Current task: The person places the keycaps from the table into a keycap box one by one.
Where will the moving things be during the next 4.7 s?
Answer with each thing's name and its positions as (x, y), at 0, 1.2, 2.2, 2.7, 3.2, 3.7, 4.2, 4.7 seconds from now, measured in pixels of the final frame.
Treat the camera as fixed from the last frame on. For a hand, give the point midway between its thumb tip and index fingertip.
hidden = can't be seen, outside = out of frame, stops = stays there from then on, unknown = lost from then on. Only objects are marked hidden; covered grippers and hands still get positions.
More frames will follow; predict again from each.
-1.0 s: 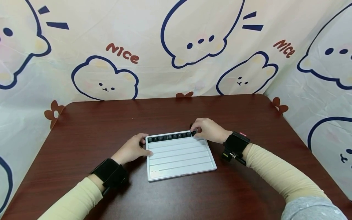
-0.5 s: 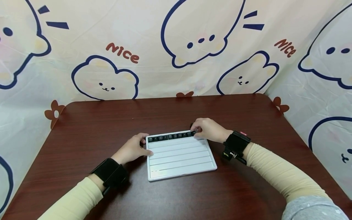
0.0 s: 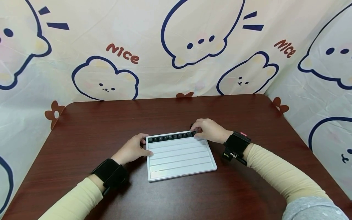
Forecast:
right hand: (199, 135) (201, 135) (203, 125) (197, 126) (196, 127) (196, 127) (199, 127) (203, 129)

